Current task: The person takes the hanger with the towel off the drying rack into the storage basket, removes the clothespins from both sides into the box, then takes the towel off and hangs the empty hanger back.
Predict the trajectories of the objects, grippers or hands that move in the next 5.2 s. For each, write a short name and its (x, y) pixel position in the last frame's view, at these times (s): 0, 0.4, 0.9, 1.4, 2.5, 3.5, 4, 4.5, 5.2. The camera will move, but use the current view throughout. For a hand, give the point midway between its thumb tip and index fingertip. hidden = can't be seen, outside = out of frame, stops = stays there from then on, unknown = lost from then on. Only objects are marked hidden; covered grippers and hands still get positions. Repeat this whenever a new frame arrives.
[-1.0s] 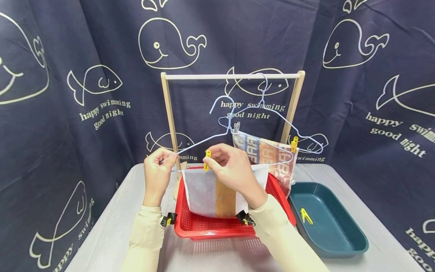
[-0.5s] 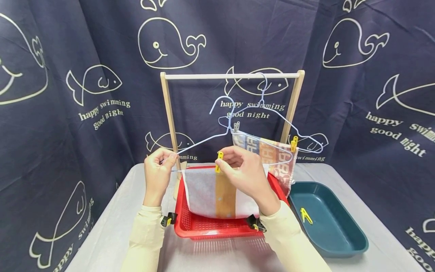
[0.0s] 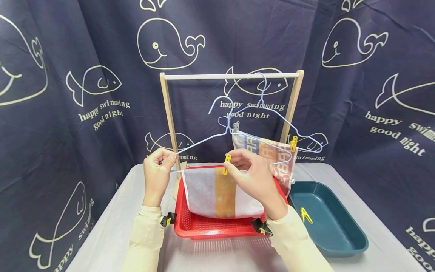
yellow clothespin: (226, 164) (233, 166) (239, 169) (251, 167) (277, 165) (300, 167) (307, 172) (312, 179) (318, 190)
right hand: (229, 161) (235, 164) (242, 167) (253, 165) (281, 164) (304, 165) (312, 168) (316, 175) (322, 188)

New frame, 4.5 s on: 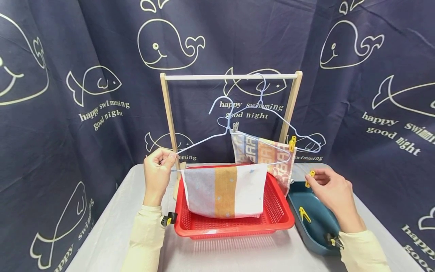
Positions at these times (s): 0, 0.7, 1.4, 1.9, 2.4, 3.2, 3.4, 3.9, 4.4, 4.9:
yellow clothespin: (310, 178) (317, 189) (319, 191) (315, 204) (314, 215) stops
right hand: (315, 175) (320, 188) (322, 191) (324, 197) (322, 199) (308, 186) (301, 180) (283, 168) (272, 170) (266, 172)

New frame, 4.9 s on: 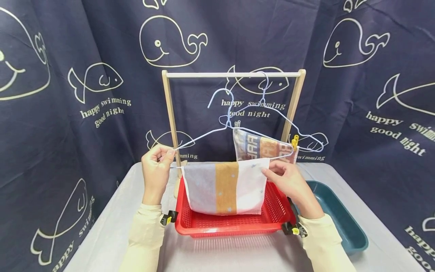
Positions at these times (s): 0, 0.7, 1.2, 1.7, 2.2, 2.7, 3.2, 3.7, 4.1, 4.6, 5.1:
right hand: (268, 171) (259, 177) (257, 176) (255, 175) (255, 176) (255, 180) (255, 186) (259, 193) (260, 195) stops

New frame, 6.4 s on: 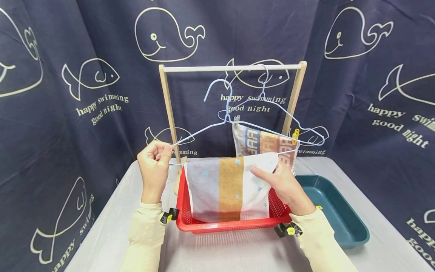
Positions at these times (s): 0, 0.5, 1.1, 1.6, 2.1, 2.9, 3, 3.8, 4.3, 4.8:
right hand: (256, 168) (256, 168) (255, 170) (255, 173) (254, 175) (251, 181) (251, 181) (253, 184) (253, 173) (256, 166)

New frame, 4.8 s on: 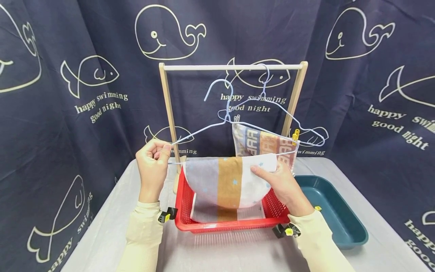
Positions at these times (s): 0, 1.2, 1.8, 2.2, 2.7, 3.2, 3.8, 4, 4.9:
right hand: (256, 166) (254, 171) (253, 173) (252, 174) (252, 176) (252, 180) stops

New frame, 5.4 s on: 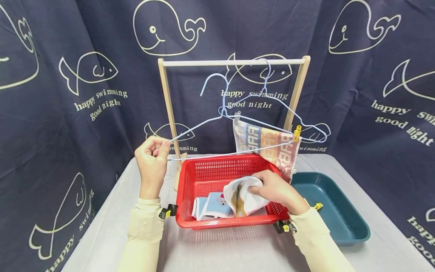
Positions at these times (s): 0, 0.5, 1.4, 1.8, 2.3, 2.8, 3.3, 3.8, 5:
light blue wire hanger: (224, 116) (224, 116) (225, 118) (225, 118) (227, 118) (232, 121) (237, 126) (240, 128) (240, 132)
grey, orange and white striped towel: (245, 196) (243, 197) (258, 201) stops
left hand: (173, 142) (173, 142) (173, 144) (174, 144) (174, 145) (179, 145) (183, 147) (187, 148) (190, 150)
right hand: (253, 190) (256, 185) (274, 170) (286, 159) (305, 146) (299, 140) (292, 143) stops

